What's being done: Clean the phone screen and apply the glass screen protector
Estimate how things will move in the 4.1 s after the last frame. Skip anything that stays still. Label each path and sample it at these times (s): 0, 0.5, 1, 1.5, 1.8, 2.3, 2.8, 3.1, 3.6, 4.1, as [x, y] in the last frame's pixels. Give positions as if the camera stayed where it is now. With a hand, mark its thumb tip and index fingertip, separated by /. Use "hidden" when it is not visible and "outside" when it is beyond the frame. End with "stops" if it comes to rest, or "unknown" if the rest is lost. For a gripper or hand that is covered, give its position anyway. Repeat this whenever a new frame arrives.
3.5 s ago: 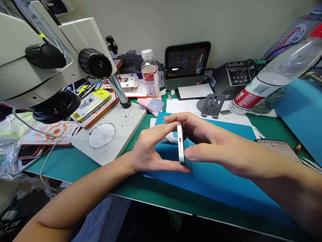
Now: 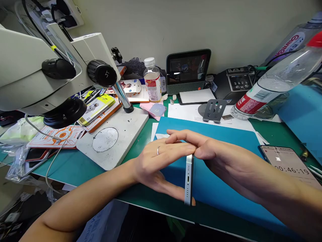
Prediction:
white smartphone with black screen: [189, 179] [187, 177] [186, 173] [185, 172] [187, 174] [188, 180] [185, 175] [178, 152] [179, 152] [181, 155]
left hand: [196, 212]/[203, 147] [196, 206]/[199, 144] [197, 203]/[199, 143] [196, 200]/[198, 142] [195, 200]/[199, 143] [199, 210]/[201, 153] [194, 202]/[199, 145] [187, 186]/[185, 128] [186, 184]/[186, 127] [188, 184]/[188, 131]
right hand: [189, 150]/[169, 144] [188, 150]/[169, 143] [185, 146]/[167, 139] [183, 145]/[164, 138] [186, 147]/[166, 140] [186, 151]/[166, 143] [186, 149]/[165, 140] [180, 143]/[167, 125] [180, 162]/[168, 122] [178, 164]/[167, 127]

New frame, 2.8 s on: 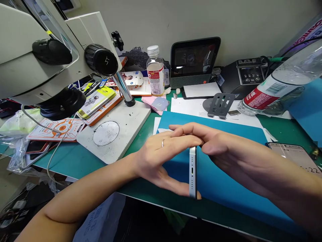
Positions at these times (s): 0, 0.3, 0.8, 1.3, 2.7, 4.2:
white smartphone with black screen: [193, 172] [185, 147] [187, 148] [188, 151] [186, 150] [190, 155]
left hand: [201, 200]/[211, 140] [194, 183]/[194, 121] [193, 181]/[195, 120] [195, 181]/[198, 125] [193, 183]/[196, 125] [195, 193]/[198, 132]
right hand: [194, 144]/[171, 134] [188, 138]/[173, 119] [188, 158]/[175, 115] [185, 160]/[173, 120] [187, 165]/[174, 121] [189, 168]/[171, 128]

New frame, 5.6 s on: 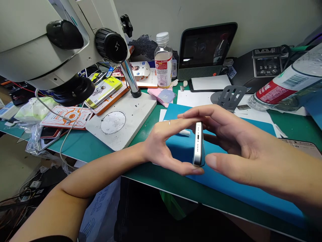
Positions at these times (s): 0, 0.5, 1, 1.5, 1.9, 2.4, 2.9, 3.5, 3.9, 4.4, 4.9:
white smartphone with black screen: [198, 144] [196, 143] [196, 144] [193, 137] [190, 135] [189, 136] [202, 143] [198, 156] [201, 159] stops
clear glass screen protector: hidden hidden hidden [197, 141] [195, 138] [194, 140] [255, 127] [237, 126] [232, 127] [213, 125] [213, 125]
white cleaning wipe: [185, 132] [185, 132] [185, 132] [185, 132] [185, 132] [185, 132] [185, 132] [185, 132] [185, 132] [200, 133] [219, 143]
left hand: [201, 175]/[210, 120] [201, 173]/[210, 121] [201, 172]/[210, 122] [198, 162]/[206, 114] [199, 157]/[204, 112] [197, 155]/[200, 110] [202, 152]/[194, 114] [184, 172]/[194, 133] [185, 156]/[193, 138] [188, 127]/[187, 129] [201, 137]/[208, 125]

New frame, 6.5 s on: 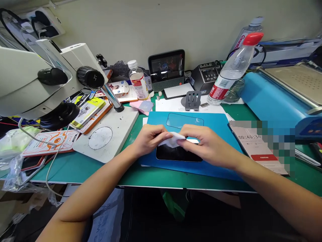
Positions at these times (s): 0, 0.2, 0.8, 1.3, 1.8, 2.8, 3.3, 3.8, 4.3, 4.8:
white cleaning wipe: [173, 139] [172, 136] [161, 144] [162, 143] [184, 148] [196, 162] [192, 149] [160, 147] [161, 145] [188, 149]
left hand: [175, 132]/[164, 141] [171, 131]/[161, 141] [148, 113]/[161, 127] [149, 114]/[161, 127] [152, 116]/[163, 128] [162, 120]/[167, 132] [164, 123]/[169, 134] [148, 114]/[162, 120] [149, 114]/[163, 120] [153, 117]/[166, 123]
right hand: [177, 141]/[177, 145] [176, 134]/[176, 137] [151, 174]/[155, 144] [146, 171]/[159, 140] [170, 176]/[179, 144] [184, 185]/[192, 154] [178, 171]/[190, 147] [142, 178]/[159, 143] [144, 174]/[159, 140] [169, 173]/[184, 144]

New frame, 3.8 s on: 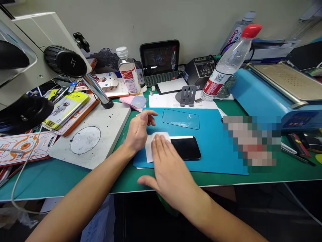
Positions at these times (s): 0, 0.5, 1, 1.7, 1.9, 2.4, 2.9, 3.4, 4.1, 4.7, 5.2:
white cleaning wipe: [157, 147] [159, 144] [187, 146] [169, 140] [152, 148] [159, 143] [162, 146] [158, 151] [183, 141] [187, 146] [181, 148]
left hand: [145, 111]/[159, 117] [146, 111]/[160, 117] [151, 114]/[163, 121] [153, 113]/[164, 121] [148, 111]/[161, 119] [144, 112]/[160, 120] [140, 112]/[157, 120] [143, 116]/[159, 124] [148, 117]/[162, 126] stops
right hand: [139, 181]/[155, 141] [141, 177]/[156, 139] [168, 174]/[181, 142] [149, 167]/[166, 135] [141, 179]/[149, 145] [150, 162]/[154, 139] [153, 164]/[155, 142] [142, 184]/[150, 150] [171, 170]/[179, 140] [170, 177]/[181, 144] [166, 180]/[174, 146]

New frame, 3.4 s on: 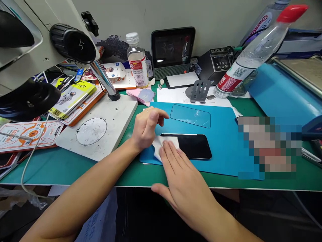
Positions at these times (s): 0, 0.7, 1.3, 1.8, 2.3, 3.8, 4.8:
white cleaning wipe: [166, 148] [194, 140] [197, 146] [191, 147] [183, 152] [177, 157] [187, 154]
left hand: [155, 110]/[170, 120] [161, 111]/[173, 122] [162, 112]/[174, 122] [161, 110]/[173, 121] [164, 111]/[173, 123] [167, 112]/[176, 122] [169, 112]/[177, 118]
right hand: [149, 180]/[158, 146] [179, 169]/[188, 138] [179, 176]/[191, 143] [174, 178]/[183, 145] [169, 186]/[176, 149] [161, 190]/[169, 154] [179, 181]/[180, 151]

